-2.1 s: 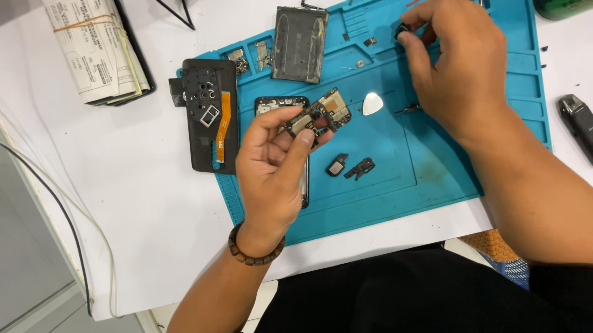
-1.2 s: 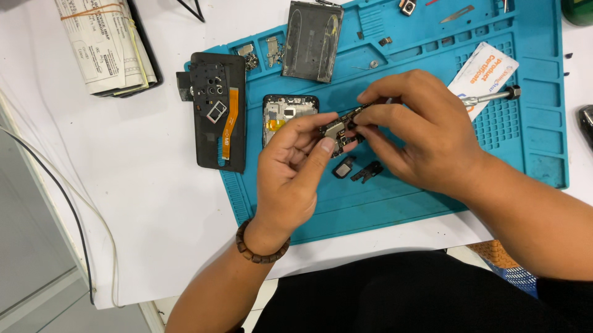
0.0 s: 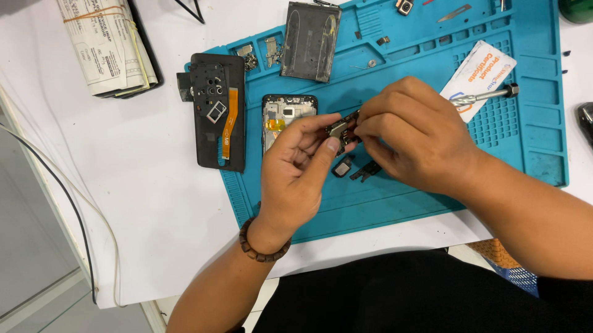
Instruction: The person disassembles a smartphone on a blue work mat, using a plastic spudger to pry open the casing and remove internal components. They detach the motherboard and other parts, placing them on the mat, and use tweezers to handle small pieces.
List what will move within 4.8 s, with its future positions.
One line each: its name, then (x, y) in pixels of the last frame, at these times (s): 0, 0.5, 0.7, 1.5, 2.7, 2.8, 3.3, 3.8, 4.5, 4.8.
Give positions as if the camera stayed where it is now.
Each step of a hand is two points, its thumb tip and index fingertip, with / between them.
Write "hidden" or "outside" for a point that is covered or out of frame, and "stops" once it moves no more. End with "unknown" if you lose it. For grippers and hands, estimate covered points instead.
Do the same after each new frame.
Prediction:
small black camera module: hidden (414, 28) (413, 24) (418, 15) stops
small camera module with copper connector: hidden hidden hidden hidden hidden hidden hidden (348, 141) (403, 42) (404, 36)
left hand: (335, 142)/(339, 118) (328, 138)/(332, 114) (330, 139)/(332, 116) (329, 144)/(332, 119) (324, 138)/(329, 111) (325, 138)/(329, 112) (332, 142)/(337, 115) (328, 140)/(334, 116) (320, 141)/(323, 118) (308, 144)/(316, 138)
right hand: (355, 125)/(364, 129) (426, 32)/(426, 33) (425, 26)/(425, 25) (432, 14)/(428, 9) (342, 129)/(346, 126) (340, 129)/(344, 125) (348, 132)/(353, 134) (357, 134)/(363, 137) (410, 31)/(409, 27) (383, 114)/(352, 100)

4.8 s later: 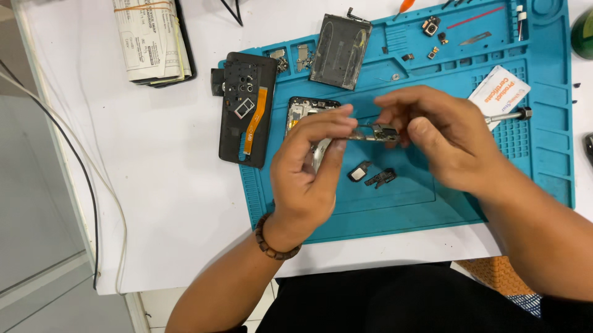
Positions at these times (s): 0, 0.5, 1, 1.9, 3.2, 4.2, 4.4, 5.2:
phone motherboard: (371, 133) (371, 134) (377, 142) (377, 147) (377, 147) (367, 150) (368, 151) (360, 149)
left hand: (340, 138)/(349, 132) (340, 147)/(341, 124) (351, 147)/(352, 126) (342, 152)/(350, 133) (345, 146)/(346, 146) (355, 145)/(357, 130) stops
right hand: (411, 117)/(380, 104) (392, 137)/(389, 112) (402, 136)/(392, 116) (400, 148)/(397, 121) (403, 146)/(394, 119) (404, 150)/(391, 121) (406, 158)/(388, 118) (398, 146)/(381, 120)

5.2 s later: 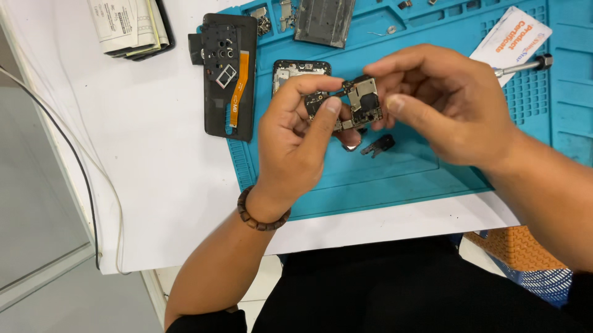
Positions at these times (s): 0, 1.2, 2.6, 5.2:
phone motherboard: (345, 105) (353, 128) (393, 36) (388, 40)
open phone frame: (300, 104) (300, 104) (300, 104) (347, 142)
left hand: (336, 102)/(340, 86) (346, 131)/(351, 116) (338, 116)/(286, 72) (333, 123)/(327, 72)
right hand: (388, 100)/(369, 71) (391, 109)/(386, 101) (422, 25)/(437, 45) outside

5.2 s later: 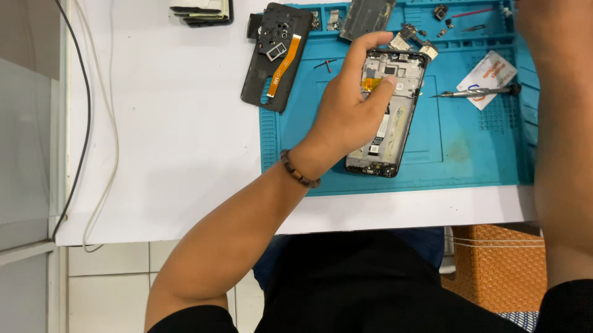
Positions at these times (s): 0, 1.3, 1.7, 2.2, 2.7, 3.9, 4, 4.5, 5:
open phone frame: (386, 113) (407, 102) (407, 102) (405, 103) (404, 107) (405, 107) (405, 108) (406, 108) (411, 112)
metal tweezers: hidden (493, 103) (493, 105) (492, 121) (484, 125) (495, 120) (495, 122) (496, 123) (549, 96)
small earpiece speaker: (403, 57) (414, 67) (414, 67) (414, 66) (413, 67) (413, 70) (414, 70) (416, 69) (421, 72)
left hand: (391, 79)/(393, 38) (421, 78)/(399, 64) (422, 77)/(400, 65) (421, 77)/(401, 68) (418, 78)/(399, 69) (417, 77)/(403, 67) (415, 77)/(402, 67) (414, 72)/(405, 66) (420, 73)/(411, 71)
right hand: outside/(545, 11) (450, 92)/(445, 89) (451, 90)/(445, 90) (446, 97)/(439, 93) (447, 102)/(437, 95) (445, 100)/(443, 94) (445, 96)/(442, 93) (447, 97)/(444, 93) (527, 85)/(489, 82)

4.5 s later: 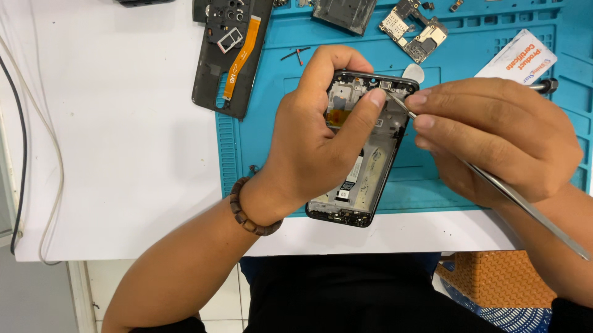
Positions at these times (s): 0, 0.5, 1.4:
open phone frame: (361, 150) (367, 156) (369, 162)
metal tweezers: (489, 178) (575, 154) (520, 56)
small earpiece speaker: (385, 85) (388, 93) (432, 75)
left hand: (377, 95)/(368, 81) (385, 98)/(378, 88) (389, 100)/(384, 96)
right hand: (426, 128)/(422, 123) (541, 136)/(488, 111) (446, 66)/(442, 68)

